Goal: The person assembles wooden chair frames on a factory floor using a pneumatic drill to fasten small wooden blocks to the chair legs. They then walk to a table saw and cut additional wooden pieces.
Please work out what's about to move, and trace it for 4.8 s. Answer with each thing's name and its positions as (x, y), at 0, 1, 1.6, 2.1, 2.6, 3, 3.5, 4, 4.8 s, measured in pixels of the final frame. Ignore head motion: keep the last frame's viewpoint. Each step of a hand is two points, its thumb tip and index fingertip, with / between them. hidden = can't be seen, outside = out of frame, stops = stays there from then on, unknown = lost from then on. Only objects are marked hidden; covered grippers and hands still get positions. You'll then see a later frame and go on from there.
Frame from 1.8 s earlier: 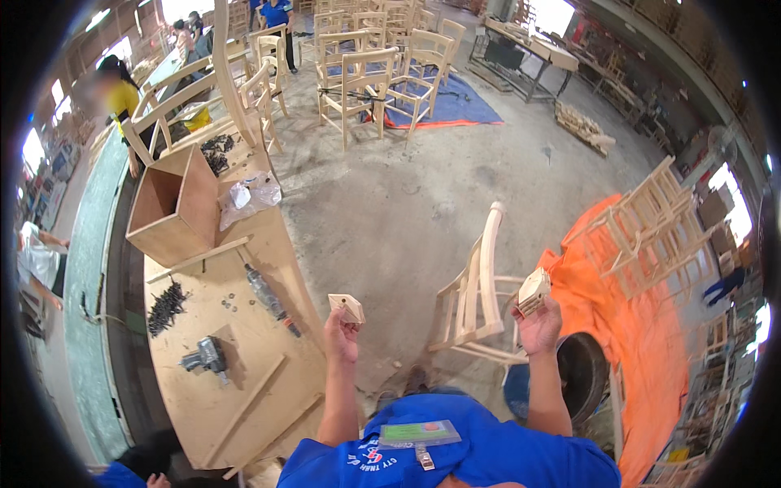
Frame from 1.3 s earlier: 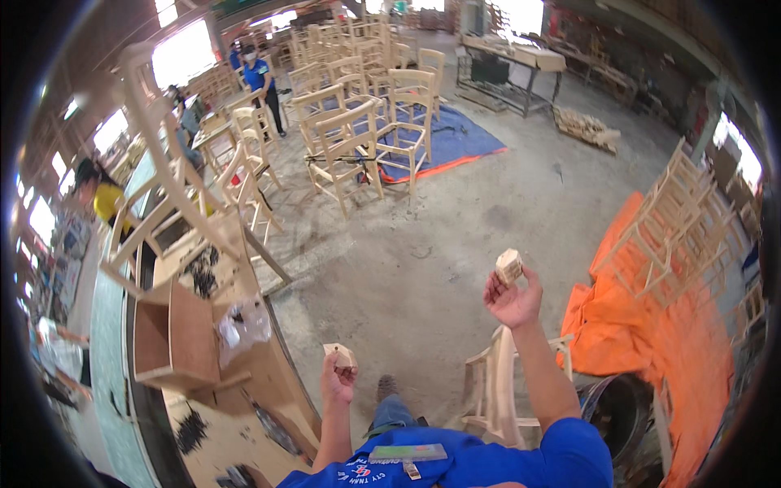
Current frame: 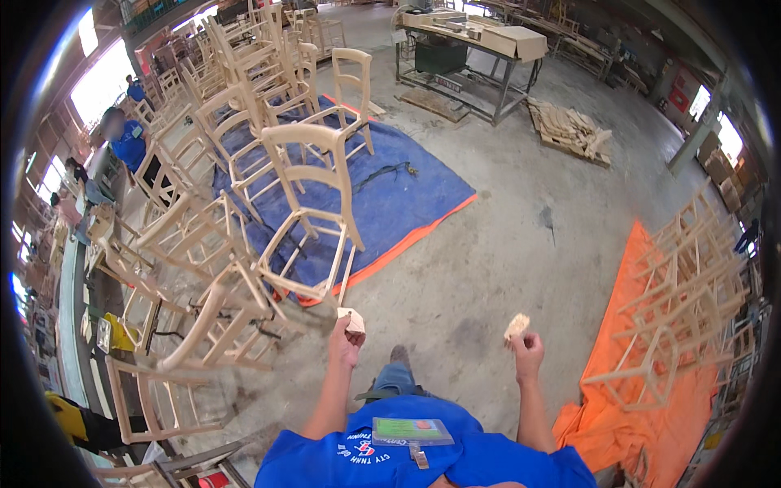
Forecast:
small wooden corner block with holes: (351, 320) (402, 98) (387, 35) (362, 27) (342, 29) (332, 32) (336, 28) (351, 12) (347, 10)
small wooden corner block with holes: (354, 325) (404, 100) (390, 36) (364, 27) (343, 30) (333, 32) (337, 28) (352, 12) (348, 10)
stack of wooden corner blocks: (517, 327) (482, 95) (447, 56) (382, 25) (367, 15) (364, 10) (364, 6) (370, 2) (364, 1)
left hand: (348, 315)/(352, 314) (400, 94)/(401, 99) (384, 33)/(387, 34) (364, 28)/(360, 26) (342, 28)/(341, 30) (332, 31)/(332, 33) (336, 26)/(336, 29) (351, 12)/(352, 13) (347, 9)/(347, 11)
right hand: (514, 335)/(518, 335) (481, 97)/(484, 98) (449, 54)/(449, 57) (385, 23)/(383, 26) (369, 14)/(367, 15) (367, 9)/(361, 10) (368, 6)/(362, 7) (371, 3)/(369, 2) (364, 1)/(365, 1)

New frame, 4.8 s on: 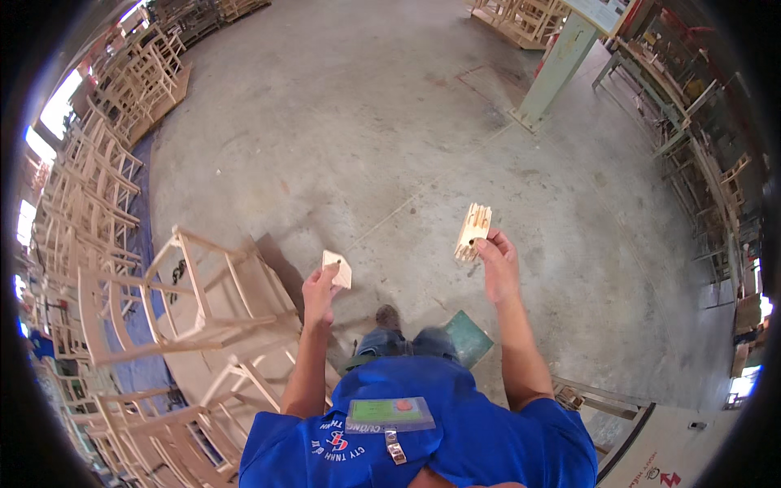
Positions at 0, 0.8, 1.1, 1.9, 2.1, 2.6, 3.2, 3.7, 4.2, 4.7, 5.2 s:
small wooden corner block with holes: (337, 268) (312, 144) (313, 95) (319, 26) (319, 21) outside outside outside stops
small wooden corner block with holes: (339, 273) hidden hidden hidden hidden outside outside outside stops
stack of wooden corner blocks: (472, 233) (402, 31) (386, 5) outside outside outside outside outside outside outside outside
left hand: (334, 266)/(337, 266) (316, 133)/(315, 147) (320, 84)/(318, 95) (320, 22)/(319, 28) (319, 17)/(319, 23) outside outside outside outside outside outside
right hand: (479, 243)/(478, 234) (404, 38)/(408, 26) (386, 10)/(390, 2) outside outside outside outside outside outside outside outside

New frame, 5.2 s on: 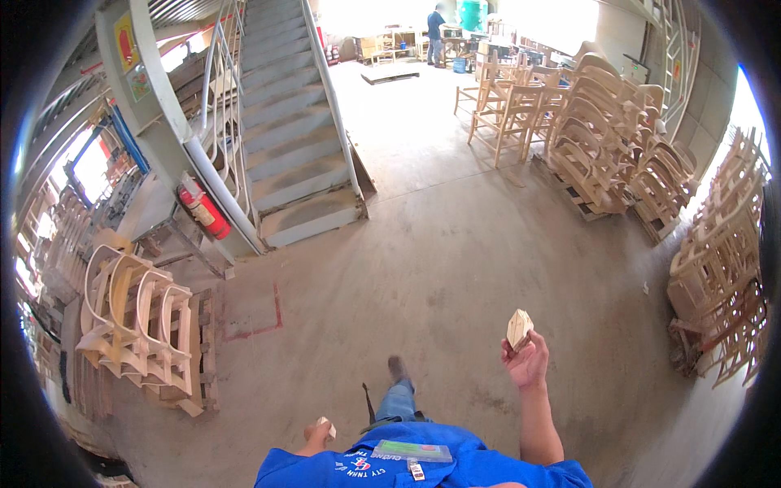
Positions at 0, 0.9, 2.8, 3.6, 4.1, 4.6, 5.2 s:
small wooden corner block with holes: (327, 427) (391, 110) (340, 65) (309, 65) (294, 68) stops
small wooden corner block with holes: (330, 431) (393, 111) (340, 66) (308, 65) (294, 69) stops
stack of wooden corner blocks: (519, 328) (488, 139) (396, 64) (344, 53) (322, 53) (297, 63) (296, 63)
left hand: (334, 417)/(325, 421) (388, 104)/(389, 109) (340, 63)/(339, 66) (310, 63)/(308, 66) (296, 67)/(294, 69) (293, 71)/(290, 73) (306, 66)/(301, 66)
right hand: (533, 331)/(519, 326) (495, 140)/(488, 144) (396, 64)/(398, 67) (345, 53)/(346, 55) (323, 54)/(324, 55) (297, 64)/(296, 64) (311, 63)/(312, 63)

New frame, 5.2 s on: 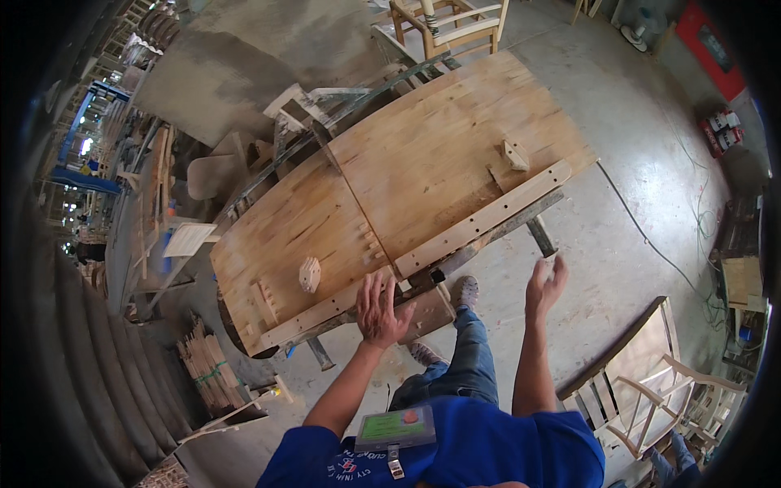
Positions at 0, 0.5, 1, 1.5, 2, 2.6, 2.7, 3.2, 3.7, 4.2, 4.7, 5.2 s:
small wooden corner block with holes: (310, 273) (310, 273) (310, 273) (310, 273) (310, 273) (309, 268) (309, 271) (334, 268) (365, 266) (353, 215) (348, 203) (350, 198)
wooden sliding saw tabletop: (384, 201) (384, 201) (384, 201) (369, 210) (376, 207) (366, 209) (357, 210) (343, 209) (343, 209) (358, 204) (366, 193) (368, 191)
left hand: (411, 304)/(394, 279) (400, 298)/(384, 281) (404, 302)/(387, 282) (410, 300)/(390, 280) (346, 280)/(325, 269) (310, 282)/(300, 267) (307, 285)/(301, 269) (341, 285)/(337, 272) (364, 276)/(366, 265) (349, 219)/(354, 219) (343, 204)/(338, 200) (353, 207)/(346, 199)
right hand: (540, 260)/(558, 255) (471, 277)/(466, 274) (478, 263)/(478, 253) (491, 255)/(488, 253) (442, 253)/(464, 228) (435, 262)/(448, 231) (423, 255)/(431, 228) (353, 261)/(354, 263) (373, 267)/(366, 256) (429, 233)/(432, 214) (443, 230)/(449, 217) (426, 249)/(430, 235)

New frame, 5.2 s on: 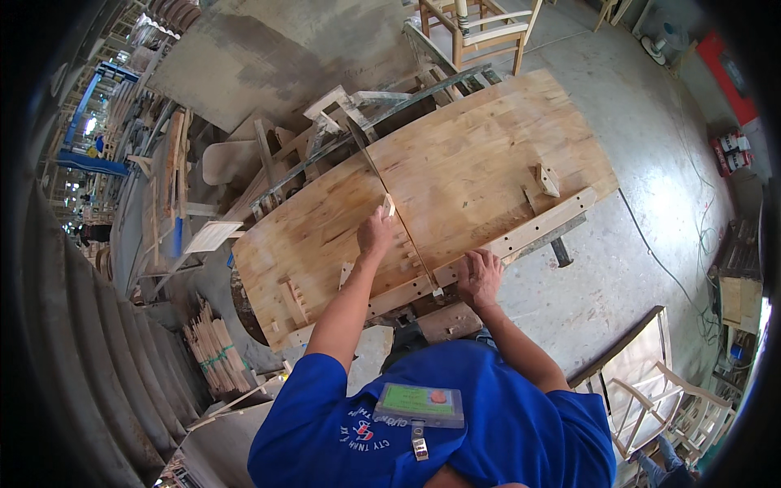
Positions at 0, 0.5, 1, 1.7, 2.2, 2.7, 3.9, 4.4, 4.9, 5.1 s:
wooden sliding saw tabletop: (412, 205) (406, 211) (402, 213) (402, 217) stops

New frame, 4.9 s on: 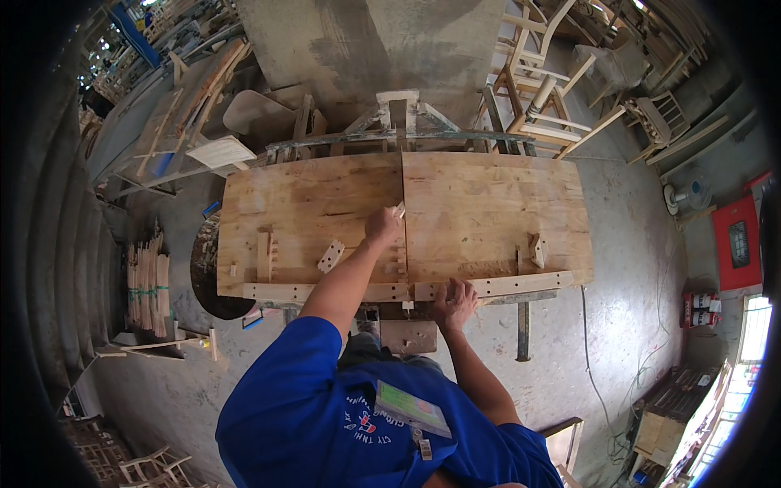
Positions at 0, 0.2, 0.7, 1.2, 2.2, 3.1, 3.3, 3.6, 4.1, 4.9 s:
small wooden corner block with holes: (399, 211) (399, 209) (367, 206) (305, 228) stops
small wooden corner block with holes: (331, 255) (331, 255) (331, 255) (331, 255) (374, 233) (387, 227) (394, 225) (398, 217) stops
left hand: (401, 215)/(397, 215) (401, 214)/(398, 213) (364, 215)/(364, 207) (305, 234)/(299, 224) (379, 236)/(380, 236) (385, 235)/(383, 232) (389, 231)/(388, 228) (394, 226)/(395, 224) stops

